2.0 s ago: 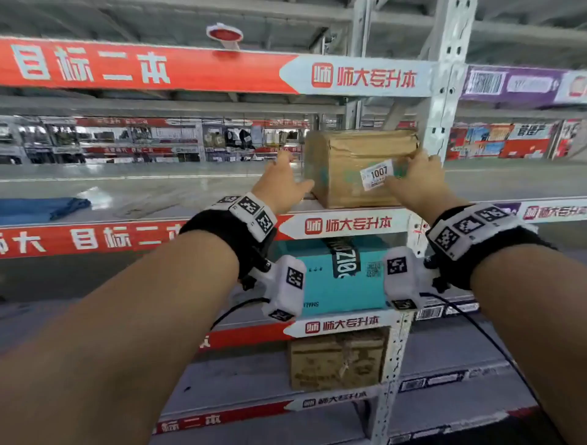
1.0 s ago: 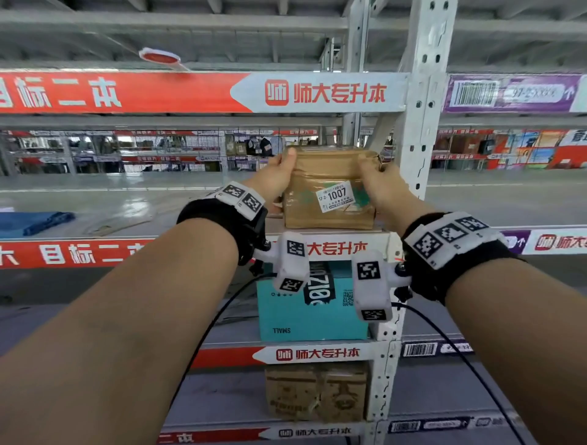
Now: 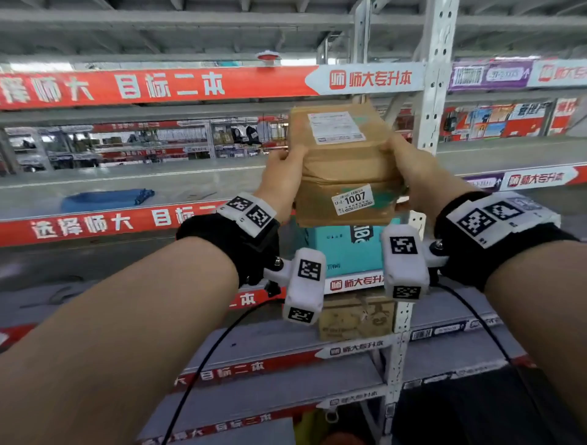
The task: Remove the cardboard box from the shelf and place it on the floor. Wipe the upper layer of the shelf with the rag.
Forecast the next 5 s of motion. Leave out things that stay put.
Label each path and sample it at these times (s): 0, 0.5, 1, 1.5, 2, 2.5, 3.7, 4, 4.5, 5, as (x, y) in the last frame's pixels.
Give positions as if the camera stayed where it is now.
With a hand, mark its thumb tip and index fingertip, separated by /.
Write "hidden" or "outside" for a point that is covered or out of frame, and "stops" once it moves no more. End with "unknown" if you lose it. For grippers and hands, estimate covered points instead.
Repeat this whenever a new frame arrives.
brown cardboard box labeled 1007: (345, 165) (339, 249) (396, 388) outside outside outside outside outside outside hidden
left hand: (311, 142)/(306, 157) (292, 241)/(286, 241) (357, 397)/(352, 386) outside/(400, 443) outside outside (394, 435)/(394, 433) (382, 339)/(380, 342) (332, 266)/(328, 269) (317, 237)/(307, 245)
right hand: (382, 139)/(379, 158) (383, 240)/(398, 251) (423, 392)/(439, 400) outside outside outside (427, 444)/outside (406, 350)/(405, 361) (393, 265)/(389, 267) (381, 249)/(387, 239)

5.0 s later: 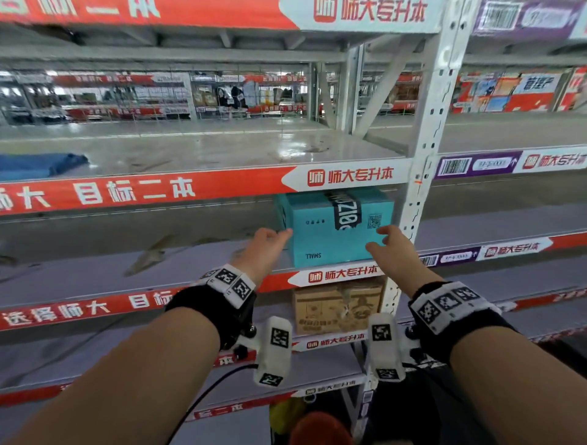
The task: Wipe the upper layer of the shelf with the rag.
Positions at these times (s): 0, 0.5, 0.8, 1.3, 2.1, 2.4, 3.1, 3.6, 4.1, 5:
blue rag: (37, 165) (37, 165) (37, 165) (37, 165) (39, 167) (3, 142) (173, 153) (284, 178) (370, 119) (343, 148)
left hand: (291, 225)/(280, 233) (282, 226)/(273, 235) (207, 242)/(208, 251) outside/(2, 186) outside outside (97, 88)/(86, 80) (263, 151)/(255, 152) (285, 113)/(280, 104) (278, 116)/(276, 116)
right hand: (369, 241)/(377, 228) (337, 245)/(337, 247) (253, 253)/(258, 267) (63, 181)/(76, 202) (47, 156)/(58, 152) outside/(21, 99) (167, 101)/(180, 95) (253, 157)/(263, 150) (374, 100)/(378, 102) (326, 146)/(341, 148)

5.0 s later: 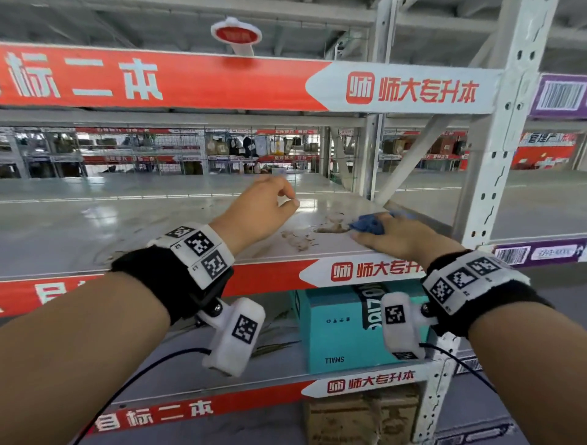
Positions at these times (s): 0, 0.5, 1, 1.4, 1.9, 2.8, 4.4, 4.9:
blue rag: (369, 224) (299, 238) (318, 240) (353, 236) (262, 249) (296, 241) (334, 223) (321, 224)
left hand: (298, 198)/(295, 196) (272, 190)/(270, 192) (255, 191)/(252, 194) (243, 192)/(241, 195) (232, 193)/(230, 195) (255, 230)/(246, 213) (258, 230)/(251, 215) (259, 191)/(255, 180)
right hand: (353, 228)/(367, 226) (305, 230)/(313, 223) (299, 236)/(316, 222) (341, 232)/(348, 242) (251, 243)/(254, 233) (294, 235)/(293, 241) (305, 224)/(314, 216) (312, 218)/(316, 211)

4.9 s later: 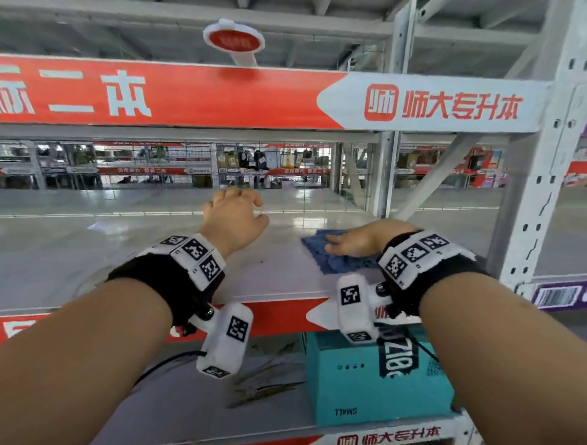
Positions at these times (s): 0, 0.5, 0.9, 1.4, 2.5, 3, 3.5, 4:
blue rag: (332, 250) (322, 234) (331, 230) (303, 229) (322, 260) (336, 252) (207, 262) (199, 267)
left hand: (265, 214)/(261, 201) (291, 206)/(282, 204) (290, 207)/(284, 211) (268, 197)/(269, 197) (270, 219)/(267, 215) (232, 228)/(232, 222) (143, 231)/(148, 219) (103, 257)/(116, 243)
right hand: (322, 244)/(327, 234) (313, 241)/(324, 232) (323, 234)/(330, 223) (304, 241)/(312, 231) (329, 263)/(315, 258) (335, 245)/(354, 272) (195, 270)/(205, 252) (203, 269)/(217, 263)

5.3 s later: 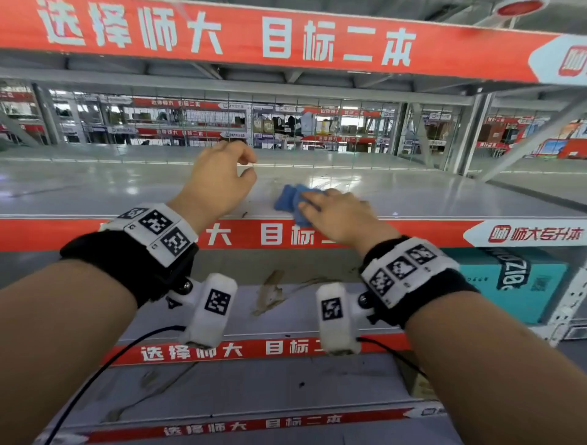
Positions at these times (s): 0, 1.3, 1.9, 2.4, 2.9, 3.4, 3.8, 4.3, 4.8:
blue rag: (297, 202) (360, 193) (378, 186) (337, 181) (381, 181) (347, 178) (399, 168) (315, 179) (340, 168)
left hand: (250, 164)/(252, 155) (275, 169)/(277, 162) (315, 144)/(315, 140) (324, 145)/(325, 145) (331, 152)/(334, 150) (337, 158)/(337, 156) (330, 166)/(325, 162) (307, 163)/(296, 154) (289, 165)/(280, 155)
right hand: (301, 202)/(302, 191) (371, 194)/(364, 191) (397, 183)/(378, 190) (341, 184)/(339, 188) (406, 191)/(395, 183) (353, 187)/(332, 181) (397, 184)/(391, 181) (323, 191)/(318, 194) (344, 172)/(346, 171)

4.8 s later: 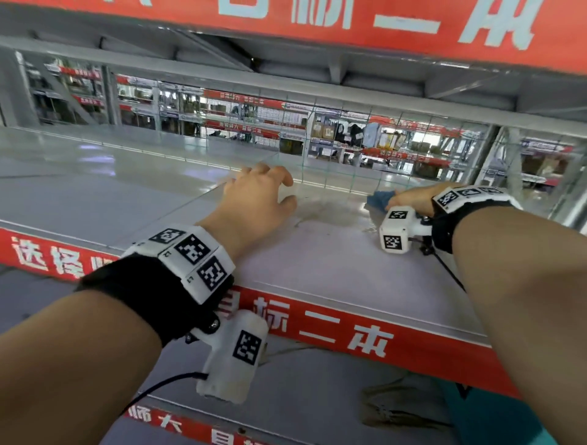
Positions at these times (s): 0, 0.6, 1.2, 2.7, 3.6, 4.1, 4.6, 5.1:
blue rag: (380, 202) (318, 224) (381, 244) (399, 246) (363, 228) (281, 194) (333, 189) (271, 207)
left hand: (295, 193)/(289, 176) (294, 188)/(292, 179) (267, 206)/(271, 195) (389, 234)/(391, 226) (294, 183)/(299, 181) (247, 150)/(253, 154) (252, 161)/(256, 160) (250, 160)/(257, 159)
right hand: (384, 209)/(389, 207) (310, 227)/(296, 213) (372, 247)/(376, 247) (400, 271)/(413, 269) (384, 229)/(337, 221) (281, 200)/(268, 200) (334, 203)/(330, 195) (275, 222)/(254, 207)

